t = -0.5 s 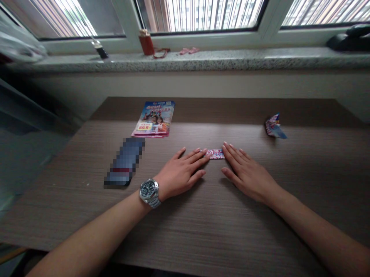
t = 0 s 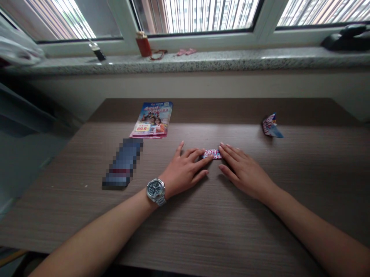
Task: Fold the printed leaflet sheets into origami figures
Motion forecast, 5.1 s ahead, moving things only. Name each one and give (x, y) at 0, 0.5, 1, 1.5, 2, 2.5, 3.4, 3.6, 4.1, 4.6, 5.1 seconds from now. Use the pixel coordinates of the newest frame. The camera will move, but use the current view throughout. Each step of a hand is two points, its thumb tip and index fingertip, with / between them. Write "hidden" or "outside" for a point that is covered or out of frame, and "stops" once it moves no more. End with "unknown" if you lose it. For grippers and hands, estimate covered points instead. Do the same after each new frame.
leaflet paper boat: (212, 154) (213, 163) (213, 165) (213, 170) (214, 173) (213, 169) (214, 167) (215, 168) (211, 156) (218, 161) (219, 161)
left hand: (208, 172)/(215, 157) (208, 171)/(214, 160) (206, 165)/(210, 162) (209, 168)/(210, 170) (213, 174)/(211, 174) (208, 170)/(209, 171) (208, 169)/(210, 167) (210, 172)/(214, 168) (208, 164)/(210, 155) (214, 172)/(219, 161) (213, 172)/(220, 162)
right hand: (221, 167)/(218, 148) (220, 168)/(211, 161) (220, 168)/(217, 163) (220, 170)/(217, 171) (218, 174)/(217, 175) (220, 171)/(218, 170) (226, 167)/(222, 167) (226, 171)/(220, 169) (227, 167)/(231, 168) (218, 171)/(216, 166) (220, 170)/(218, 167)

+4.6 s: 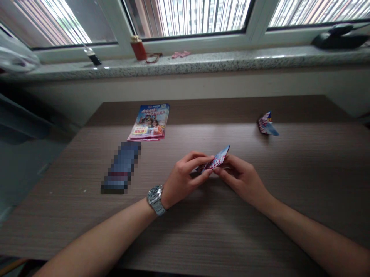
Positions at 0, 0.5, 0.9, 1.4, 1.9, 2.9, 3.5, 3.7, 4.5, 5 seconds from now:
left hand: (211, 172)/(216, 161) (211, 172)/(216, 162) (211, 173)/(215, 163) (210, 174)/(216, 162) (206, 174)/(211, 154) (208, 173)/(213, 156) (207, 173)/(212, 158) (208, 173)/(213, 157) (211, 172)/(210, 158) (209, 167)/(208, 158)
right hand: (215, 170)/(213, 166) (217, 170)/(216, 166) (215, 172)/(216, 167) (215, 173)/(216, 166) (215, 175)/(217, 156) (215, 175)/(214, 154) (218, 174)/(216, 154) (215, 174)/(214, 153) (215, 167)/(217, 153) (215, 168)/(217, 154)

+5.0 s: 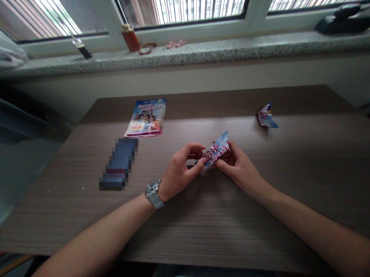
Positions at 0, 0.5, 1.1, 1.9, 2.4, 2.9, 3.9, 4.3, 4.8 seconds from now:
leaflet paper boat: (215, 152) (215, 154) (214, 155) (209, 154) (208, 154) (207, 156) (209, 146) (227, 131) (230, 129)
left hand: (207, 161)/(206, 152) (205, 160)/(207, 157) (206, 163)/(209, 162) (201, 163)/(205, 162) (202, 163)/(202, 158) (203, 164)/(203, 158) (195, 154)/(196, 143) (195, 154)/(198, 149) (195, 155)/(199, 151)
right hand: (213, 161)/(215, 148) (212, 162)/(212, 143) (211, 165)/(212, 147) (222, 159)/(218, 152) (223, 159)/(221, 160) (221, 161)/(219, 161) (229, 153)/(225, 151) (240, 139)/(238, 138) (245, 134)/(246, 129)

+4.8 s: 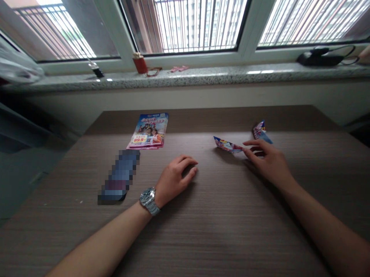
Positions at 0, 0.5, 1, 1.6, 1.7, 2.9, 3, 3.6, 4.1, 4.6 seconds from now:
leaflet paper boat: (229, 146) (229, 145) (229, 145) (229, 145) (229, 145) (229, 146) (228, 146) (211, 161) (210, 167) (210, 169)
leaflet paper boat: (261, 132) (262, 134) (259, 135) (223, 154) (217, 159) (211, 168) (211, 169) (211, 171) stops
left hand: (196, 169)/(200, 165) (196, 170)/(199, 166) (196, 169)/(200, 166) (196, 168)/(196, 152) (198, 170)/(197, 152) (199, 171)/(202, 166) (199, 171)/(201, 166) (199, 172)/(198, 151) (199, 172)/(205, 165) (199, 171)/(205, 166)
right hand: (243, 150)/(244, 145) (264, 139)/(272, 134) (266, 140)/(269, 139) (239, 163)/(236, 162) (233, 166)/(231, 166) (236, 152)/(236, 149) (237, 153)/(237, 151) (228, 169)/(224, 167) (225, 177)/(218, 173) (222, 180)/(214, 171)

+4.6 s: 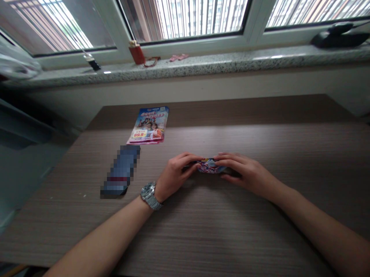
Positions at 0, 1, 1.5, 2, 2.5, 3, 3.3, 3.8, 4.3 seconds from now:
leaflet paper boat: (210, 164) (212, 165) (213, 166) (213, 166) (214, 166) (214, 164) (214, 163) (213, 163) (220, 150)
leaflet paper boat: (210, 168) (212, 169) (213, 170) (213, 170) (213, 170) (213, 168) (213, 167) (213, 167) (220, 153)
left hand: (199, 166)/(205, 160) (203, 174)/(210, 159) (205, 177)/(210, 159) (206, 176)/(209, 161) (205, 176)/(211, 163) (202, 174)/(211, 163) (203, 174)/(208, 158) (201, 172)/(205, 166) (196, 164)/(201, 150)
right hand: (223, 175)/(215, 166) (222, 175)/(214, 160) (224, 176)/(217, 162) (224, 175)/(217, 163) (224, 177)/(217, 161) (227, 172)/(222, 166) (229, 172)/(224, 167) (229, 171)/(223, 167) (236, 160)/(229, 156)

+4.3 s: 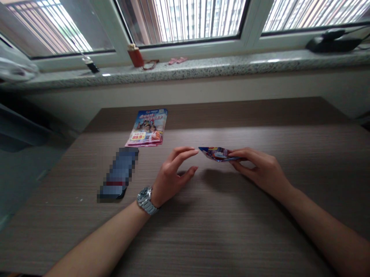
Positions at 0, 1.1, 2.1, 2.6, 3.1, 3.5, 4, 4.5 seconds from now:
leaflet paper boat: (219, 153) (253, 129) (244, 130) stops
leaflet paper boat: (219, 156) (252, 132) (243, 133) stops
colorful printed leaflet sheet: (148, 127) (148, 127) (148, 127) (148, 127) (148, 127) (148, 127) (146, 128) (168, 133)
left hand: (195, 167)/(200, 153) (197, 172)/(201, 163) (196, 172)/(201, 164) (197, 172)/(201, 163) (196, 171)/(201, 162) (185, 158)/(187, 149) (174, 149)/(165, 138) (188, 163)/(187, 151)
right hand: (234, 162)/(228, 158) (260, 138)/(260, 135) (239, 157)/(238, 158) (228, 166)/(231, 170) stops

